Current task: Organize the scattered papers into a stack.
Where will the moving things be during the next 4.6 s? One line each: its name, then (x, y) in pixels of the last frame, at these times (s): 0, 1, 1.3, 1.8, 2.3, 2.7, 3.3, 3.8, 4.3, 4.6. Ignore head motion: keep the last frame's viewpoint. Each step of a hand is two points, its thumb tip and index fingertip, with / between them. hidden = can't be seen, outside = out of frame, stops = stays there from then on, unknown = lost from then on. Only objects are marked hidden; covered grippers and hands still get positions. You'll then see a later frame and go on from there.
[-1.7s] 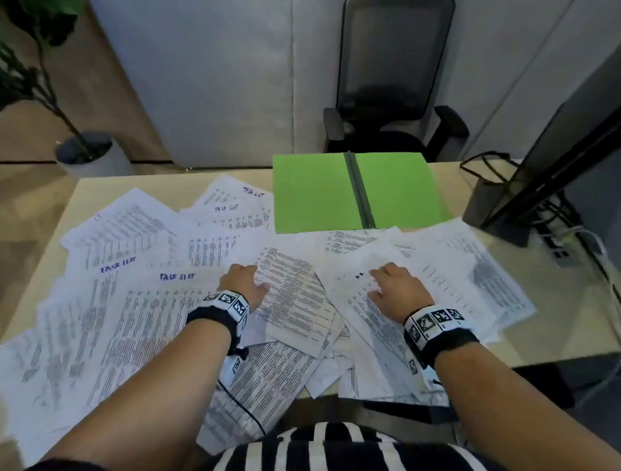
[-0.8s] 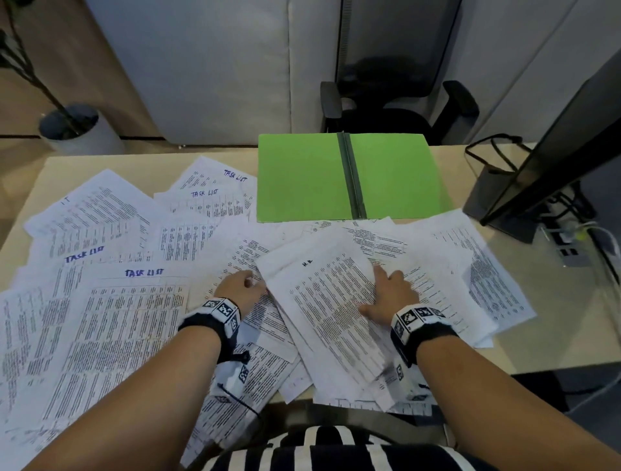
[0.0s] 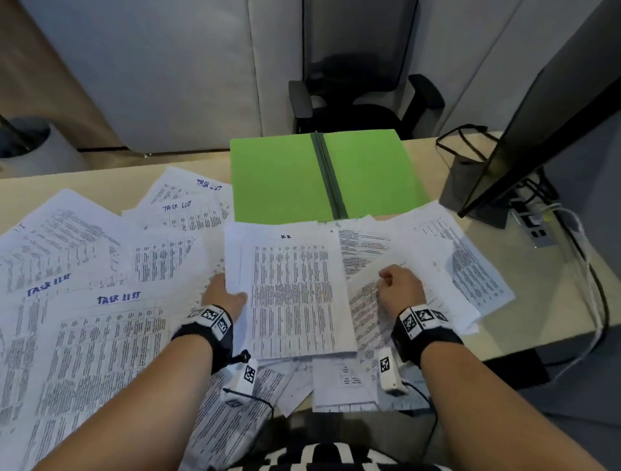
stack of printed papers: (289, 289) (306, 308) (309, 290) (283, 290) (267, 174) (271, 235) (260, 261) (263, 250) (249, 219) (258, 225)
left hand: (245, 294)/(233, 280) (259, 305)/(264, 290) (275, 284)/(251, 261) (238, 280)/(238, 266) (253, 329)/(254, 280) (229, 314)/(196, 272) (194, 248)/(182, 238) (195, 267)/(194, 261) (125, 205)/(176, 191) (155, 218)/(200, 212)
right hand: (384, 279)/(382, 273) (370, 284)/(383, 254) (355, 254)/(351, 244) (307, 255)/(318, 237) (321, 187)/(319, 190) (319, 213)/(314, 209) (308, 249)/(301, 236) (307, 244)/(303, 226) (302, 222)/(303, 195) (308, 228)/(309, 210)

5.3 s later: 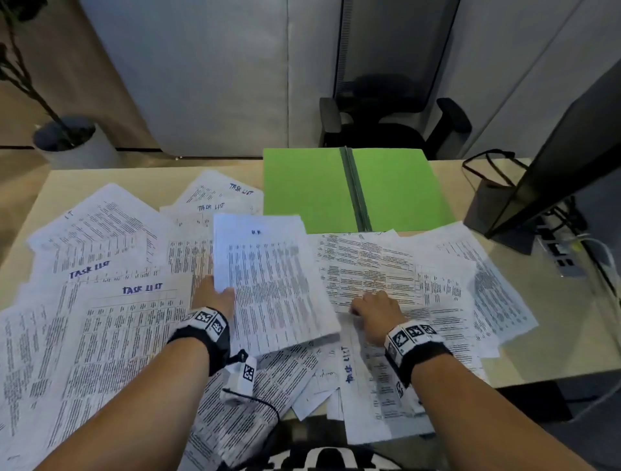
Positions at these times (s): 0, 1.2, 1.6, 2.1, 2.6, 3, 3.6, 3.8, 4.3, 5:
stack of printed papers: (272, 284) (288, 306) (294, 299) (293, 299) (291, 306) (287, 302) (290, 272) (295, 224) (288, 236) (279, 292)
printed sheet headed TASK LIST: (386, 374) (291, 304) (299, 296) (298, 296) (295, 305) hidden hidden hidden hidden hidden
printed sheet headed TASK LIST: (367, 272) (368, 275) (365, 283) (358, 273) (283, 187) (289, 289) (292, 270) (297, 224) (288, 236) (279, 292)
left hand: (228, 286)/(219, 282) (245, 300)/(237, 277) (248, 294)/(243, 270) (248, 297)/(240, 275) (249, 292)/(255, 281) (227, 267)/(243, 305) (252, 270)/(231, 237) (244, 232)/(221, 186) (237, 244)/(221, 210) (232, 301)/(227, 293)
right hand: (362, 324)/(353, 314) (366, 284)/(360, 264) (373, 267)/(377, 263) (370, 251)/(365, 246) (348, 199)/(347, 198) (329, 272)/(334, 279) (326, 268)/(345, 245) (336, 233)/(356, 206) (339, 240)/(343, 206) (363, 276)/(359, 263)

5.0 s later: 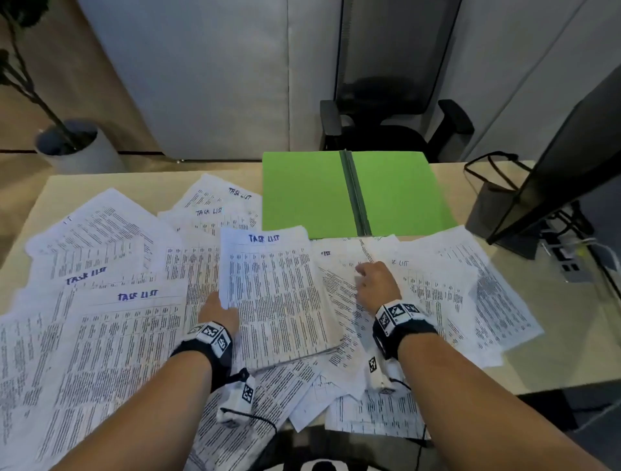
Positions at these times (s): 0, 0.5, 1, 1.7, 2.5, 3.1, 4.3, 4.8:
stack of printed papers: (277, 298) (275, 296) (276, 297) (277, 307) (307, 291) (302, 294) (281, 314) (276, 306)
printed table sheets: (349, 291) (345, 290) (345, 234) (287, 256) (309, 288) (304, 291) hidden hidden
printed sheets with faint TASK LIST heading: (437, 301) (437, 301) (437, 301) (437, 301) (435, 301) (412, 282) (291, 245) (278, 306)
left hand: (229, 308)/(225, 299) (232, 310)/(216, 298) (231, 310)/(230, 305) (241, 293)/(231, 301) (265, 304)/(250, 279) (263, 310)/(248, 287) (227, 314)/(241, 293) (229, 311)/(222, 317)
right hand: (363, 283)/(359, 268) (354, 294)/(367, 273) (382, 225)/(383, 221) (339, 250)/(339, 254) (438, 306)/(464, 292) (420, 304)/(431, 292) (347, 205)/(349, 199) (343, 270)/(339, 273)

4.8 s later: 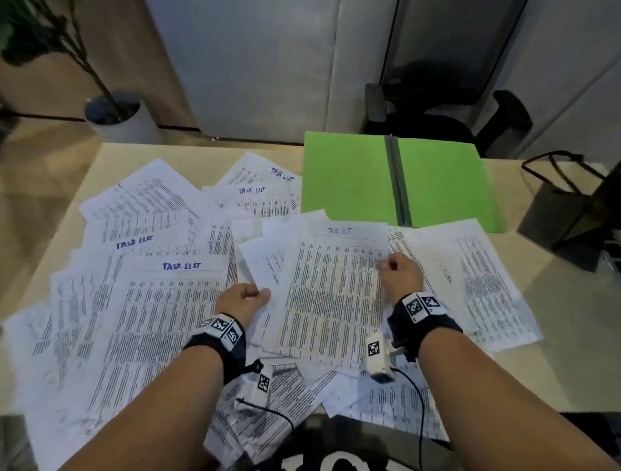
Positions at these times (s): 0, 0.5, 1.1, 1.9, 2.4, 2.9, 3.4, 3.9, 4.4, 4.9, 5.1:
stack of printed papers: (315, 291) (324, 299) (310, 315) (327, 174) (321, 227) (321, 233) (313, 259) (306, 275) (307, 276) (307, 296) (298, 288)
printed sheets with faint TASK LIST heading: (330, 291) (332, 298) (315, 318) (374, 175) hidden (347, 246) (342, 265) (332, 278) (329, 287) hidden hidden
pair of printed sheets: hidden hidden hidden hidden hidden hidden (404, 269) (400, 271) (400, 214) (305, 181) (303, 221)
left hand: (269, 290)/(261, 295) (269, 294)/(262, 287) (249, 304)/(244, 266) (266, 225)/(250, 179) (258, 221)/(232, 183) (275, 252)/(268, 226) (266, 284)/(267, 276) (264, 296)/(266, 293) (262, 299)/(256, 288) (285, 256)/(276, 234) (264, 263)/(265, 252)
right hand: (386, 262)/(381, 264) (374, 265)/(384, 252) (352, 263)/(355, 266) (372, 215)/(391, 169) (375, 230)/(388, 183) (366, 261)/(370, 229) (431, 274)/(443, 265) (442, 288)/(441, 284) (449, 232)/(451, 227) (378, 195)/(385, 198) (364, 226)/(379, 210)

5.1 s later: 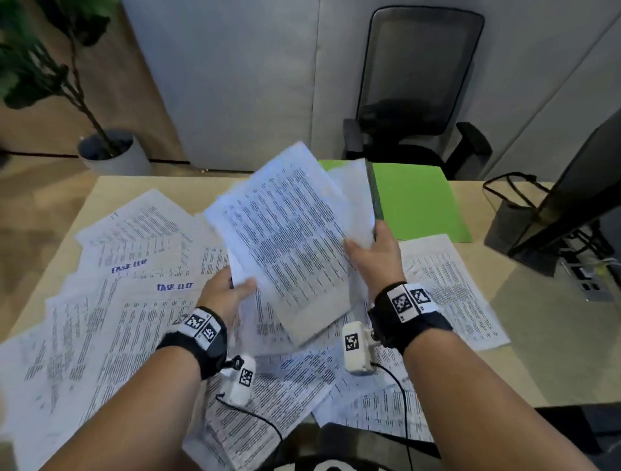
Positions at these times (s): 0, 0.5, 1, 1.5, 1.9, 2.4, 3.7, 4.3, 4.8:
stack of printed papers: (286, 301) (280, 305) (290, 297) (287, 307) (290, 252) (295, 242) (308, 294) stops
pair of printed sheets: (289, 238) (305, 290) (297, 279) (290, 308) (290, 255) (294, 243) (293, 289) stops
small bunch of printed sheets: hidden hidden hidden (397, 288) (397, 288) (397, 288) (397, 288) (405, 276) (470, 249)
open green folder: (383, 201) (383, 201) (383, 201) (383, 201) (383, 201) (383, 201) (383, 201) (383, 201) (388, 182)
left hand: (254, 278)/(255, 268) (242, 309)/(234, 308) (252, 283)/(241, 286) (248, 316)/(236, 300) (238, 256)/(241, 262) (252, 273)/(233, 244) (294, 332)/(300, 300) stops
right hand: (343, 239)/(355, 225) (359, 285)/(369, 275) (344, 274)/(346, 270) (346, 302)/(350, 304) (353, 236)/(347, 240) (333, 270)/(348, 246) (406, 308)/(413, 299) (403, 282)/(399, 269) (430, 245)/(417, 238)

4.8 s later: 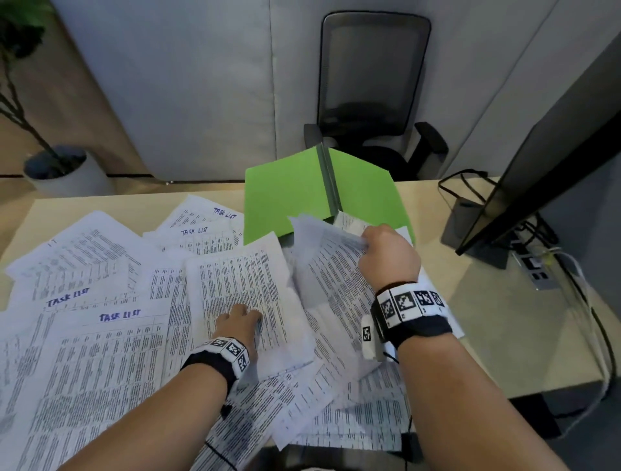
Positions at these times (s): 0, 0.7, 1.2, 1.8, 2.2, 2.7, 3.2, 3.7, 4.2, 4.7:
stack of printed papers: (249, 306) (249, 306) (249, 306) (242, 340) (258, 321) (260, 313) (252, 288) (238, 249) (238, 244) (240, 268)
small bunch of printed sheets: (335, 286) (280, 281) (158, 270) (226, 320) (235, 321) (240, 313) (224, 290) (202, 252) (209, 246) (220, 269)
left hand: (252, 355)/(259, 317) (249, 277)/(225, 244) (200, 274)/(163, 259) (191, 319)/(185, 317) (210, 319)/(185, 304) (202, 325)/(189, 316) (205, 289)/(204, 277) (198, 291)/(181, 259) (195, 263)/(184, 248) (196, 297)/(190, 284)
right hand: (376, 253)/(364, 246) (324, 250)/(301, 245) (297, 216)/(290, 204) (324, 287)/(320, 292) (305, 292)/(308, 289) (304, 289)/(312, 299) (284, 277)/(307, 253) (289, 275)/(291, 233) (290, 249)/(294, 244) (295, 282)/(294, 266)

